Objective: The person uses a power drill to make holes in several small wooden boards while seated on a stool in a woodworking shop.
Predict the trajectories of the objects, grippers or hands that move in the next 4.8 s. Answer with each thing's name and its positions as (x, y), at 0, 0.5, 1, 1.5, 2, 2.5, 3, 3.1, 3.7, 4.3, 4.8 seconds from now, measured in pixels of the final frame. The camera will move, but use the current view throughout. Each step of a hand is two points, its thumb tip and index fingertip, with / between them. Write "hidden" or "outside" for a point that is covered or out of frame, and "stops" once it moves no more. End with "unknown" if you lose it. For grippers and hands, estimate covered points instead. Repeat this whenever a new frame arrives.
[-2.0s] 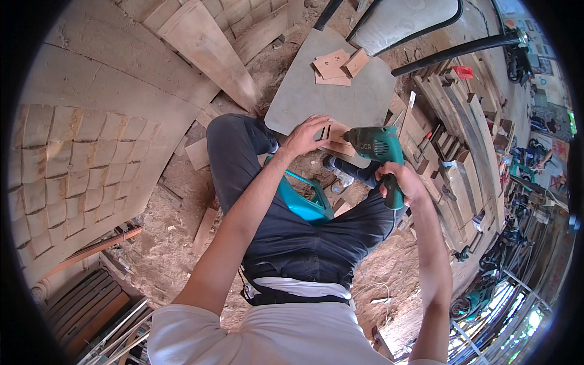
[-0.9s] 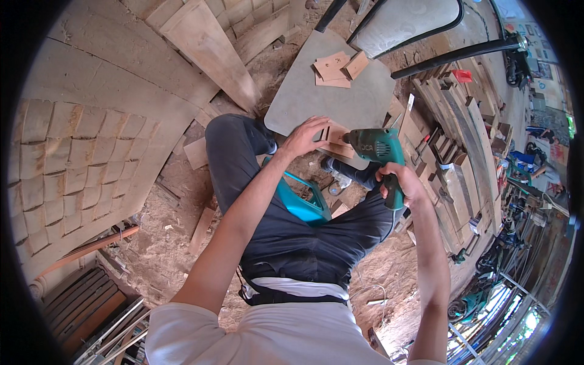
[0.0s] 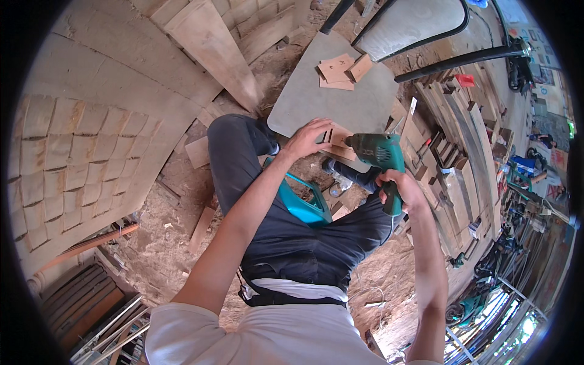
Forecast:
green power drill: (381, 153) (379, 153) (381, 154) (384, 153) (386, 157) (386, 152) (384, 148) (385, 147) (392, 147) stops
right hand: (385, 175)/(380, 179) (383, 176)/(380, 179) (387, 175)/(382, 179) (391, 176)/(384, 174) (395, 183)/(387, 182) (394, 177)/(385, 176) (394, 171)/(385, 171) (394, 171)/(385, 170) (406, 166)/(396, 172) (402, 169)/(395, 174) (401, 171)/(395, 176)

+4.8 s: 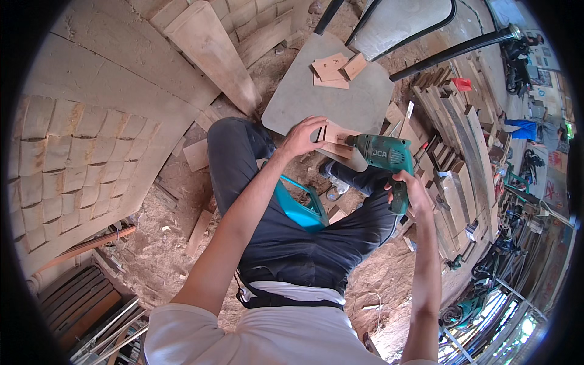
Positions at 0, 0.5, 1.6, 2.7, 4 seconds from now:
green power drill: (387, 154) (389, 156) (388, 156) (382, 147) (375, 142)
right hand: (398, 175)/(392, 180) (401, 177)/(393, 182) (399, 178)/(392, 182) (392, 166)/(388, 167) (388, 159)/(385, 164)

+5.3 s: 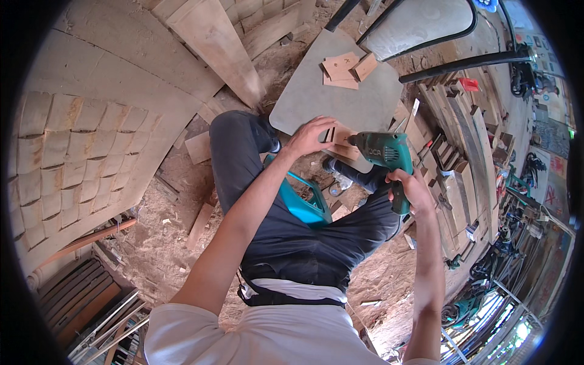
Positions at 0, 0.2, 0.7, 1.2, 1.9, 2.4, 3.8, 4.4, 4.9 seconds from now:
green power drill: (386, 151) (386, 152) (385, 153) (385, 153) (384, 153) (384, 153) (386, 155) (388, 151) (394, 163)
right hand: (393, 172)/(390, 174) (394, 173)/(389, 172) (393, 174)/(390, 173) (392, 174)/(390, 175) (390, 175)/(388, 176) (391, 175)/(388, 175) (393, 176)/(389, 172) (398, 174)/(393, 170) (405, 189)/(399, 185)

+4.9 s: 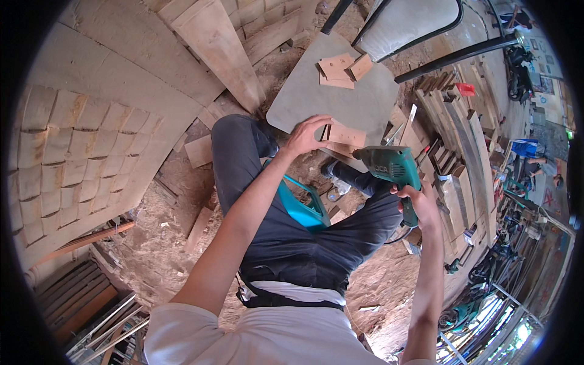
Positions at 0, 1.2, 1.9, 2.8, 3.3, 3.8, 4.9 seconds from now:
green power drill: (391, 166) (380, 179) (366, 197) (387, 203) (388, 203) (389, 196) (383, 194)
small wooden board with three holes: (347, 136) (336, 120) (396, 111) (401, 161) (421, 186) (317, 127) (338, 138)
left hand: (327, 141)/(332, 121) (324, 128)/(322, 106) (353, 110)/(361, 78) (380, 181)/(383, 125) (409, 190)/(412, 141) (306, 125)/(303, 113) (374, 212)/(373, 217)
right hand: (402, 191)/(397, 187) (387, 203)/(382, 198) (368, 224)/(362, 213) (394, 234)/(379, 223) (393, 227)/(378, 216) (394, 227)/(377, 214) (383, 221)/(369, 208)

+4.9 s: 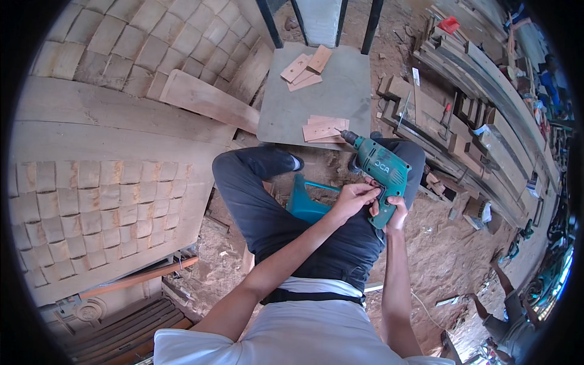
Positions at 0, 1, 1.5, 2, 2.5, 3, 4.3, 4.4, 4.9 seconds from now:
green power drill: (383, 168) (373, 147) (357, 129) (354, 127) (360, 133) stops
left hand: (378, 190)/(381, 196) (315, 150)/(307, 134) (314, 144)/(308, 123) (315, 146)/(307, 119) (319, 151)/(314, 124) (319, 150)/(317, 128) stops
right hand: (393, 197)/(376, 188) (387, 173)/(378, 171) (369, 147)/(371, 146) (363, 143)/(370, 146) (368, 151)/(374, 154) stops

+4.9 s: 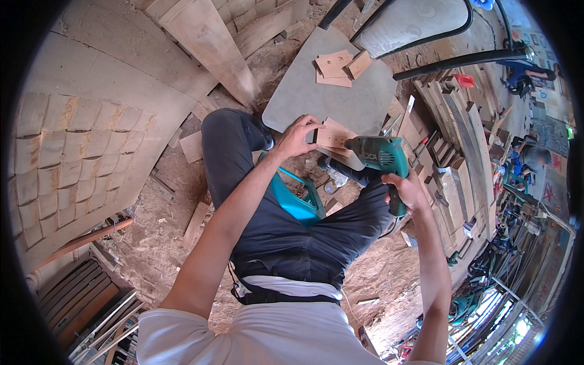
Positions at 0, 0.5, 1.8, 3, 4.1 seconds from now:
green power drill: (382, 156) (383, 157) (391, 163) (384, 176) (385, 150)
small wooden board with three holes: (335, 138) (336, 138) (334, 135) (332, 123) (335, 131)
right hand: (385, 176)/(387, 178) (386, 176)/(387, 177) (400, 185)/(396, 188) (393, 193)/(388, 197) (394, 171)/(390, 172)

